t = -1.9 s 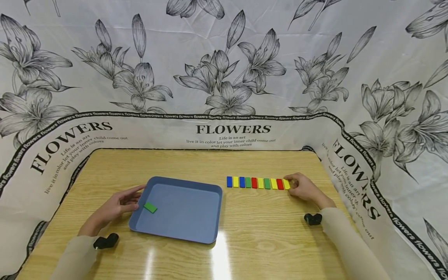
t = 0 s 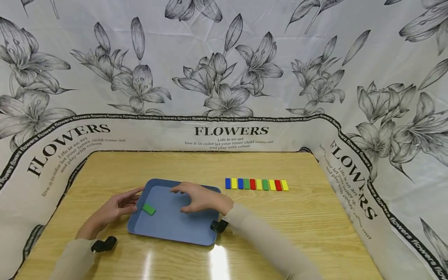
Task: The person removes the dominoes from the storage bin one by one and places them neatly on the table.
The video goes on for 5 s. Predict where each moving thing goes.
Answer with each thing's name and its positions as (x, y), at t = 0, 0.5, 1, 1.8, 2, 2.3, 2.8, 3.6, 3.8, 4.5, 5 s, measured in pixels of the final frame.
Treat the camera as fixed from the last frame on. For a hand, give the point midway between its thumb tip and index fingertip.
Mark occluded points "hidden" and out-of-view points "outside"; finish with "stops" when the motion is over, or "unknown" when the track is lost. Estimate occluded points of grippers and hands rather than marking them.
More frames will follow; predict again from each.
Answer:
green domino: (149, 209) (149, 209) (149, 209) (150, 209) (155, 206) (165, 197) (194, 183) (253, 177) (269, 179) (294, 185) (292, 185)
right hand: (183, 200) (165, 211) (157, 207) (158, 206) (162, 204) (173, 195) (201, 182) (260, 177) (275, 178) (299, 184) (297, 185)

